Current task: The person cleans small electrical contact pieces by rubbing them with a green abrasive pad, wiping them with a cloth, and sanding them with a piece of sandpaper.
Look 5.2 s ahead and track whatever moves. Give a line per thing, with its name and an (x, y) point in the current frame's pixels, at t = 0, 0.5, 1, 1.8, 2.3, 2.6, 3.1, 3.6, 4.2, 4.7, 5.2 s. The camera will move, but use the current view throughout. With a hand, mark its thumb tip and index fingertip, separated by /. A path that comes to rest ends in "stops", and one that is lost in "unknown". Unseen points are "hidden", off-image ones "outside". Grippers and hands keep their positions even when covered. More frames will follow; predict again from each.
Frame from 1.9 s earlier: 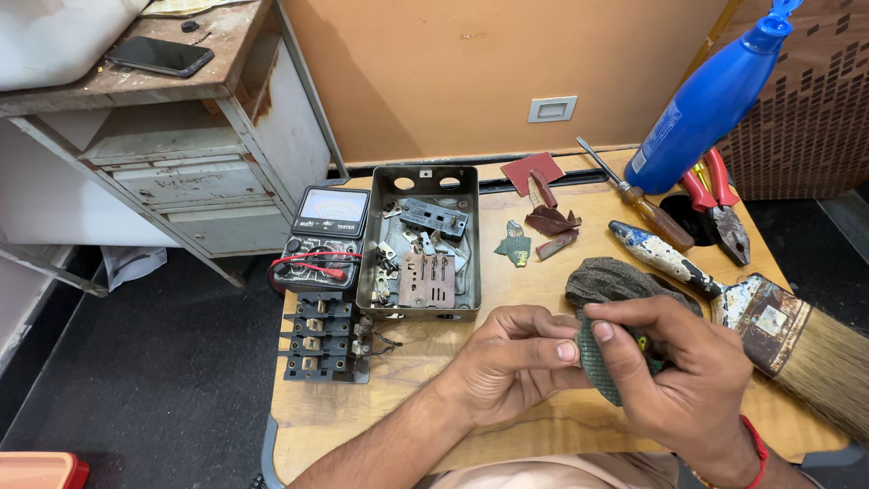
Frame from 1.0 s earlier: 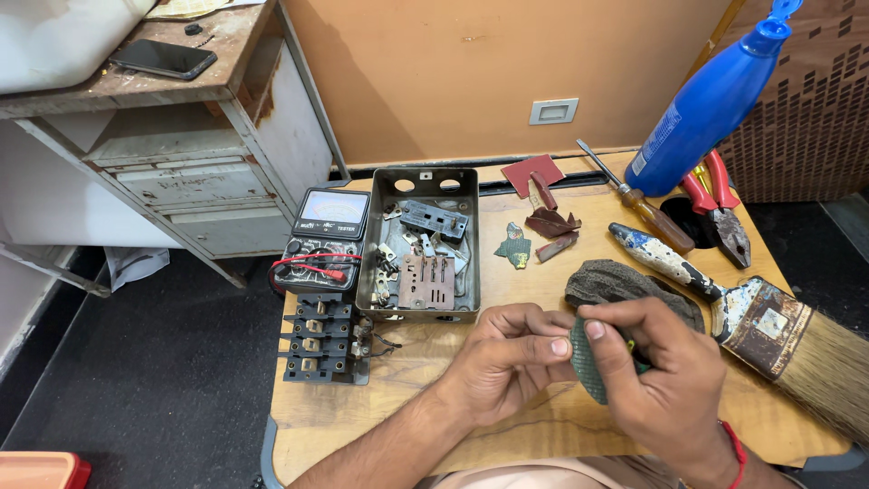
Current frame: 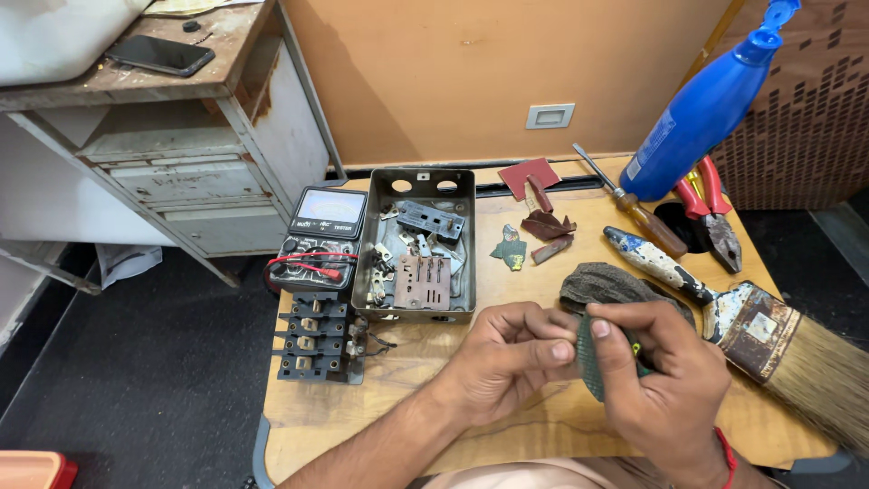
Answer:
green abrasive pad: (592, 359) (600, 337) (586, 360) (612, 337) (609, 354) (608, 357) (611, 339) (608, 336) (609, 350) (628, 344) (622, 337)
small metal contact piece: (576, 353) hidden hidden (552, 352) (588, 343) (588, 341) (591, 350) (593, 345) (601, 351) (608, 357) (605, 348)
left hand: (559, 348)/(556, 341) (554, 342)/(562, 329) (526, 455)/(525, 441) (543, 344)/(546, 349) (574, 333)/(585, 332) (569, 336)/(580, 333) (572, 341)/(577, 343) (576, 335)/(579, 337) (580, 338)/(581, 339) (591, 347)/(590, 351) (588, 338)/(587, 338)
right hand: (604, 322)/(602, 310) (610, 309)/(609, 296) (585, 341)/(580, 327) (625, 316)/(613, 294) (618, 320)/(609, 304) (617, 324)/(604, 306) (625, 306)/(615, 292) (624, 302)/(617, 288) (628, 315)/(621, 297) (653, 307)/(642, 291) (645, 296)/(637, 284)

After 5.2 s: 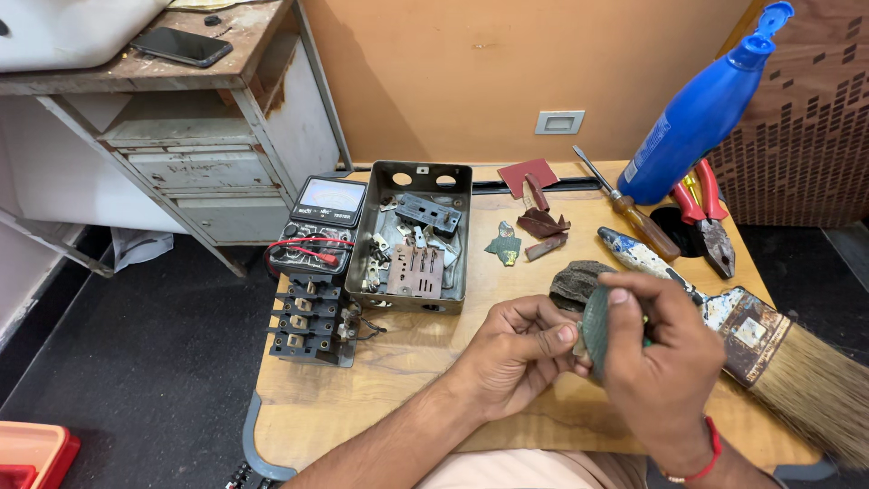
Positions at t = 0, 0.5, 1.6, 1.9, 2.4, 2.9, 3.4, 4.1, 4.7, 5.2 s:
green abrasive pad: (596, 330) (596, 318) (596, 326) (583, 337) (585, 338) (578, 337) stops
left hand: (564, 329)/(564, 330) (567, 326)/(566, 330) (566, 316)/(564, 320) (559, 313)/(558, 319) (564, 321)/(561, 325) (554, 317)/(555, 322) stops
right hand: (619, 292)/(613, 280) (624, 287)/(614, 273) (621, 295)/(618, 280) (603, 305)/(600, 291) (607, 307)/(600, 292) (598, 304)/(589, 290) stops

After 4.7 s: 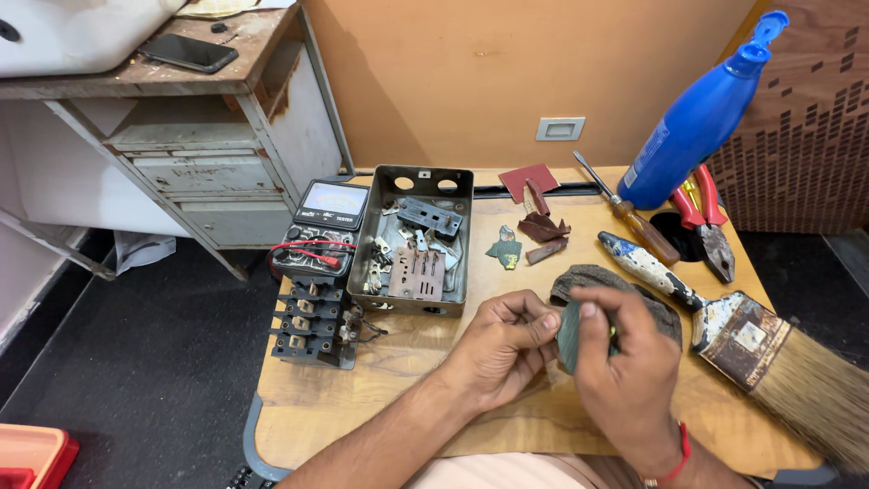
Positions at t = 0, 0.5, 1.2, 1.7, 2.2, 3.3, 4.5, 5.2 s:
green abrasive pad: (570, 337) (569, 342) (577, 326) (583, 330) (589, 321) (574, 341) (534, 326) (534, 326)
small metal contact piece: hidden hidden (562, 323) (566, 334) (568, 327) (563, 325) (537, 316) hidden
dark grey cloth: (603, 283) (603, 283) (603, 283) (603, 283) (603, 283) (603, 283) (603, 283) (591, 352)
left hand: (549, 316)/(546, 322) (554, 317)/(548, 320) (554, 321)/(554, 321) (554, 328)/(554, 331) (555, 323)/(561, 318) (556, 321)/(554, 324) (524, 306)/(527, 316) (550, 301)/(560, 306)
right hand: (591, 305)/(582, 292) (591, 309)/(584, 296) (600, 294)/(592, 279) (606, 297)/(598, 282) (610, 290)/(600, 275) (591, 311)/(583, 296) (585, 318)/(603, 271) (573, 322)/(572, 279)

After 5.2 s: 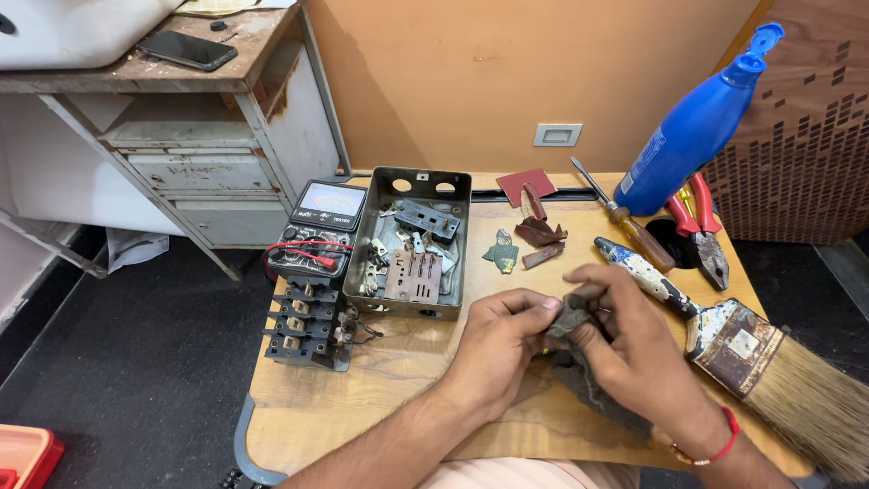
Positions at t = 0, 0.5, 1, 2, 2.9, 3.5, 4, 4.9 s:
small metal contact piece: hidden hidden hidden hidden hidden (534, 328) (531, 342) (508, 360)
dark grey cloth: (591, 356) (597, 367) (599, 368) (594, 370) (640, 320) stops
worn red sandpaper piece: (532, 202) (532, 202) (532, 202) (532, 202) (527, 205) (571, 249) (553, 319) (519, 351)
left hand: (549, 304)/(560, 309) (573, 332)/(575, 317) (579, 324)/(579, 326) (564, 316)/(570, 322) (529, 380)/(534, 357) (516, 337)/(520, 321) (517, 348)/(519, 331) (484, 375)/(487, 353)
right hand: (572, 325)/(571, 282) (584, 310)/(583, 297) (600, 316)/(591, 303) (597, 308)/(586, 291) (540, 199)/(552, 191) (585, 247)/(563, 202) (570, 318)/(537, 295) (516, 354)/(519, 325)

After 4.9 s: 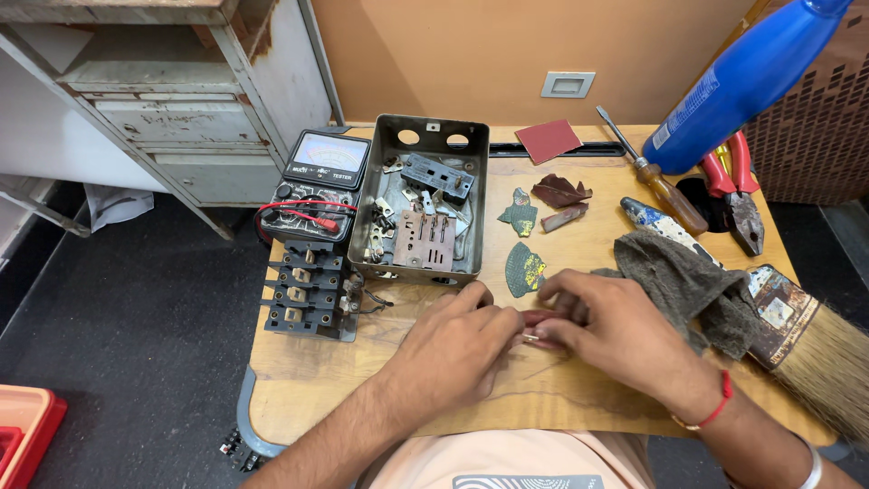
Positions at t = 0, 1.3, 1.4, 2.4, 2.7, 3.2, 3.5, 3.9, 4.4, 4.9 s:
left hand: (504, 353)/(508, 329) (509, 345)/(531, 315) (507, 345)/(528, 320) (509, 340)/(526, 329) (511, 340)/(524, 331) (518, 340)/(527, 330) (516, 341)/(529, 328) (515, 336)/(527, 325) (514, 341)/(528, 326) (514, 341)/(520, 328)
right hand: (537, 329)/(540, 298) (608, 371)/(558, 330) (600, 358)/(558, 319) (578, 387)/(547, 338) (577, 392)/(544, 340) (579, 386)/(540, 339) (571, 386)/(543, 335) (574, 397)/(551, 339) (569, 377)/(539, 333) (581, 378)/(546, 337)

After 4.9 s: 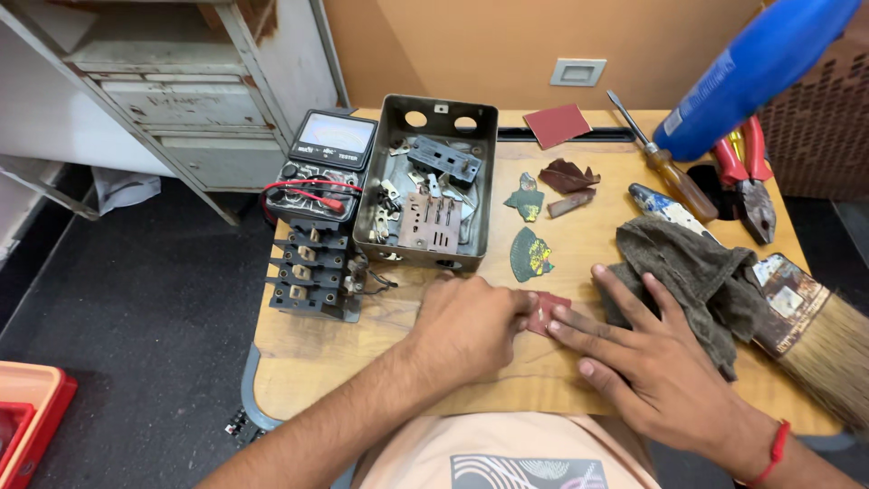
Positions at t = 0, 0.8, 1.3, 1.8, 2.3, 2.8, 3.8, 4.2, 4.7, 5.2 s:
small metal contact piece: hidden hidden hidden (621, 303) (588, 293) (550, 325) (543, 313) (545, 314) (549, 306) (557, 299)
left hand: (520, 326)/(527, 314) (516, 326)/(526, 315) (524, 320)/(527, 308) (518, 325)/(527, 307) (518, 323)/(524, 310) (518, 324)/(522, 309) (508, 333)/(515, 331) (513, 329)/(519, 327) (513, 329)/(514, 329) (509, 330)/(513, 332)
right hand: (588, 365)/(553, 323) (604, 380)/(573, 332) (603, 353)/(593, 312) (643, 281)/(651, 272) (613, 289)/(634, 285) (585, 373)/(589, 354) (548, 334)/(579, 336) (547, 333)/(576, 335) (555, 327)/(582, 327) (555, 319)/(589, 313)

